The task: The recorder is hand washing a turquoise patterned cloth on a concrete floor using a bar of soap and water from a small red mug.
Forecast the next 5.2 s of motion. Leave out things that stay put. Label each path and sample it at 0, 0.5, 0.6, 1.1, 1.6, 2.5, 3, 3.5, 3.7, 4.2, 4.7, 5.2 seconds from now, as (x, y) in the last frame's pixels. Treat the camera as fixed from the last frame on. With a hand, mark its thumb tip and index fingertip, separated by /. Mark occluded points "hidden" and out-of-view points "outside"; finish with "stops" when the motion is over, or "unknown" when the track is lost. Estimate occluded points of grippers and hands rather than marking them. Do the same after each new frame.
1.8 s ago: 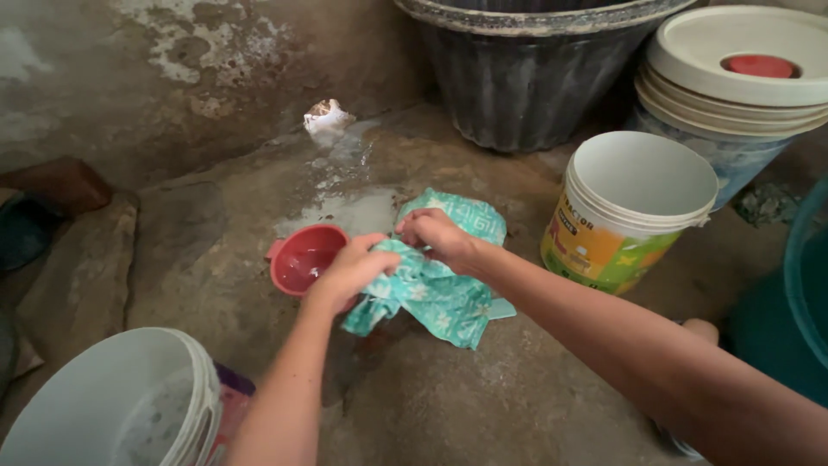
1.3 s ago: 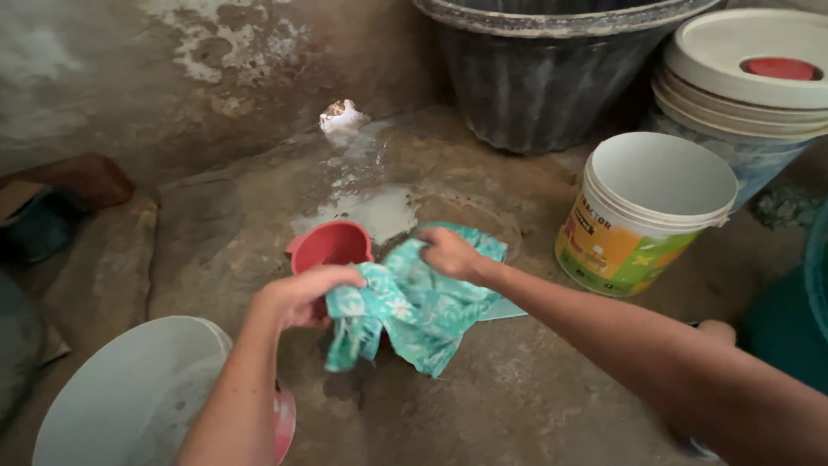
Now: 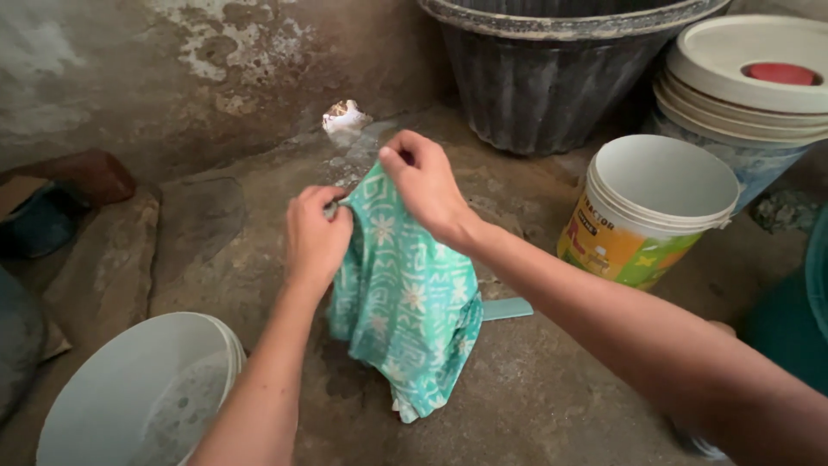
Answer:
turquoise patterned cloth: (408, 295) (418, 268) (399, 273) (391, 279) (405, 276) (402, 293) (407, 224) (392, 275) (391, 284) (393, 243) (414, 212) (395, 266)
left hand: (341, 205)/(341, 192) (357, 203)/(357, 219) (307, 171)/(324, 175) (282, 173)/(289, 178) (362, 182)/(382, 193) (345, 219)/(335, 207) (331, 148)/(393, 167) (335, 173)/(350, 179) (331, 175)/(345, 182) (329, 205)/(292, 208) (419, 209)/(427, 213) (349, 156)/(378, 162)
right hand: (386, 151)/(388, 165) (415, 102)/(414, 115) (408, 120)/(411, 131) (397, 194)/(411, 201) (382, 118)/(380, 126) (429, 197)/(419, 185) (383, 49)/(383, 44) (371, 167)/(392, 158) (372, 213)/(366, 213) (393, 93)/(385, 107) (389, 89)/(369, 7) (404, 175)/(394, 194)

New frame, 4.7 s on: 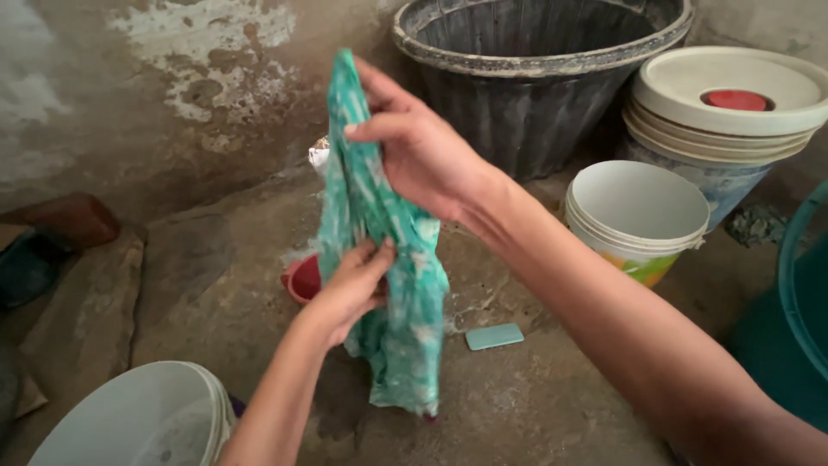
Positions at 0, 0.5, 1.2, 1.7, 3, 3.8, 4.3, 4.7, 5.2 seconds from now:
turquoise patterned cloth: (386, 246) (371, 297) (370, 278) (395, 286) (398, 277) (362, 305) (354, 270) (379, 370) (382, 376)
left hand: (392, 242)/(402, 244) (321, 195)/(351, 199) (225, 249)/(247, 253) (305, 267)/(314, 273) (365, 228)/(361, 252) (295, 258)/(309, 245) (219, 238)/(244, 228) (275, 331)/(268, 315) (374, 345)/(354, 322)
right hand: (352, 136)/(331, 63) (374, 211)/(368, 228) (417, 175)/(424, 171) (420, 163)/(429, 155) (394, 148)/(385, 158) (360, 259)/(339, 267) (370, 176)/(347, 195) (356, 264)/(368, 270) (337, 269)/(357, 266)

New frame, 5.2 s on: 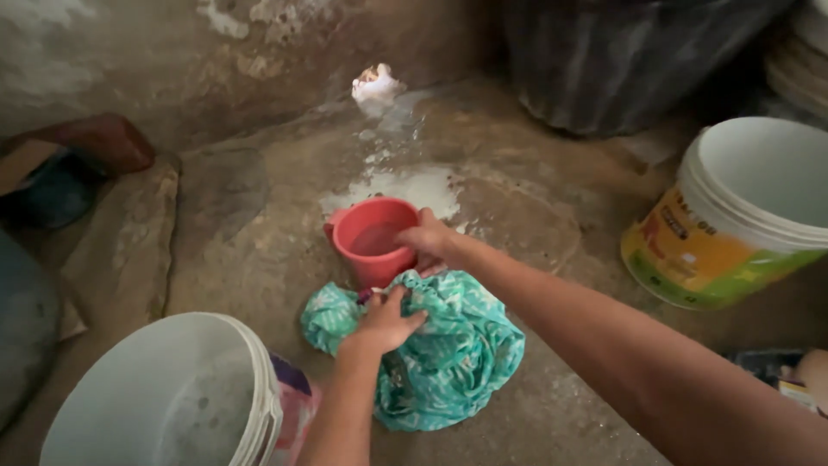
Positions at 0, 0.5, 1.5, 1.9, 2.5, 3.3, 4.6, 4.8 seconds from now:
turquoise patterned cloth: (433, 349) (437, 346) (432, 337) (432, 337) (432, 337) (451, 334) (469, 355) (452, 366)
small red plastic mug: (376, 241) (382, 248) (514, 193) (526, 181) (516, 224) (508, 205) (516, 213) (516, 213)
left hand: (426, 315)/(404, 286) (430, 309)/(412, 286) (478, 288)/(450, 260) (478, 297)/(456, 272) (486, 331)/(476, 295) (471, 298)/(441, 276) (442, 344)/(426, 320) (411, 316)/(404, 329)
right hand: (392, 228)/(412, 226) (420, 228)/(403, 201) (505, 207)/(487, 183) (544, 181)/(535, 147) (516, 201)/(492, 184) (539, 204)/(543, 196) (455, 341)/(460, 310) (434, 302)/(446, 304)

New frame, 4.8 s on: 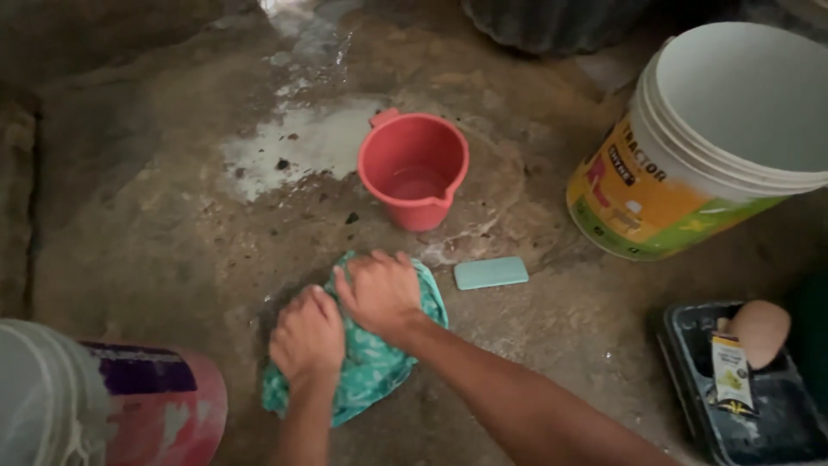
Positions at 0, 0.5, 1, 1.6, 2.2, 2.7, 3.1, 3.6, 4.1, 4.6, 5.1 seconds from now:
turquoise patterned cloth: (360, 347) (371, 359) (382, 329) (353, 319) (367, 340) (355, 324) (360, 329) (366, 322) stops
light blue soap bar: (490, 272) (490, 272) (490, 272) (490, 272) (543, 292) (452, 294) (386, 295) (313, 297) (337, 311) (351, 324) (367, 315)
left hand: (318, 291)/(315, 303) (330, 305)/(326, 315) (329, 240)/(302, 211) (380, 296)/(350, 286) (368, 308)/(345, 323) (318, 307)/(299, 295) (313, 308)/(295, 295) (326, 307)/(296, 290) (334, 312)/(306, 290) (335, 313)/(312, 287) (341, 315)/(318, 283)
right hand: (338, 276)/(356, 276) (350, 286)/(377, 296) (411, 290)/(436, 253) (440, 289)/(431, 263) (457, 258)/(465, 254) (302, 288)/(301, 267) (303, 309)/(280, 267) (318, 301)/(313, 279) (345, 318)/(338, 301) (365, 336)/(351, 309) (370, 333)/(364, 311)

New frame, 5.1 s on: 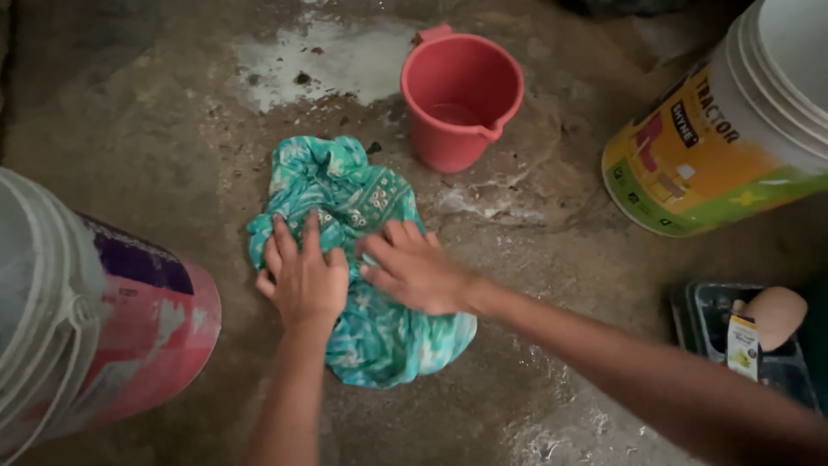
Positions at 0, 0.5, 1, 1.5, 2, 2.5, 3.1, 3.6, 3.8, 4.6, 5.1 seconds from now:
turquoise patterned cloth: (360, 259) (357, 266) (354, 262) (358, 266) (342, 255) (351, 267) (353, 295) (371, 343) (364, 336) (365, 325) (357, 320)
light blue soap bar: (374, 247) (390, 242) (405, 237) hidden hidden hidden hidden hidden (389, 209) (462, 195) (424, 217)
left hand: (331, 250)/(310, 212) (328, 250)/(314, 214) (329, 252)/(314, 215) (331, 254)/(317, 219) (367, 236)/(352, 231) (339, 212)/(323, 201) (342, 253)/(324, 246) (320, 264)/(310, 265) (286, 235)/(233, 205) (302, 230)/(311, 203) (282, 195)/(306, 177)
right hand: (364, 269)/(360, 247) (338, 234)/(328, 216) (357, 193)/(334, 163) (362, 203)/(354, 172) (393, 202)/(356, 157) (354, 230)/(333, 197) (394, 251)/(375, 235) (338, 214)/(345, 201) (321, 159)/(329, 159) (361, 165)/(359, 163) (336, 159)/(340, 175)

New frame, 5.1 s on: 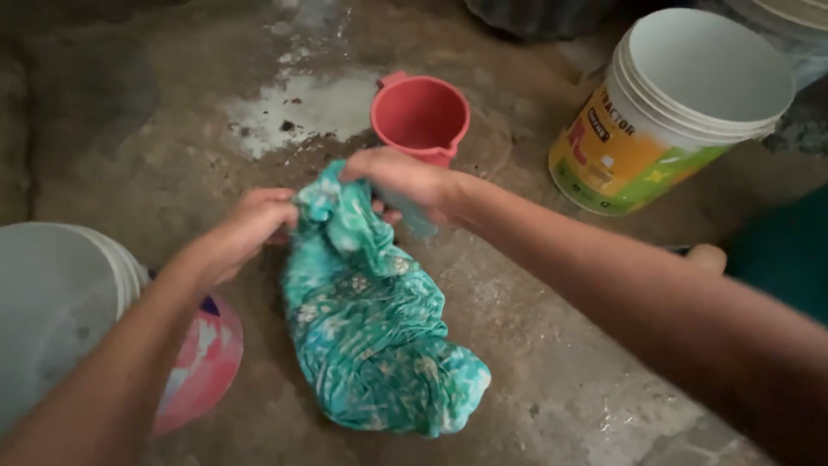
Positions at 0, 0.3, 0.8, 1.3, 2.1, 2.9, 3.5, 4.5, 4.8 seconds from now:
turquoise patterned cloth: (373, 311) (365, 287) (364, 271) (327, 220) (332, 256) (343, 239) (340, 286) (358, 259) (367, 248)
light blue soap bar: (414, 217) (411, 208) (406, 165) (446, 225) hidden hidden hidden (431, 202) (449, 201)
left hand: (297, 220)/(314, 203) (289, 158)/(300, 144) (329, 203)/(330, 225) (234, 56)/(241, 32) (361, 114)/(334, 119) (275, 90)/(283, 82) (329, 247)/(301, 217) (353, 253)/(354, 200) (368, 239)/(357, 178)
right hand: (341, 182)/(345, 195) (339, 147)/(340, 163) (336, 84)/(340, 97) (373, 166)/(361, 187) (331, 196)/(333, 157) (363, 186)/(388, 122) (352, 222)/(364, 180) (390, 149)/(379, 134) (378, 149)/(363, 115)

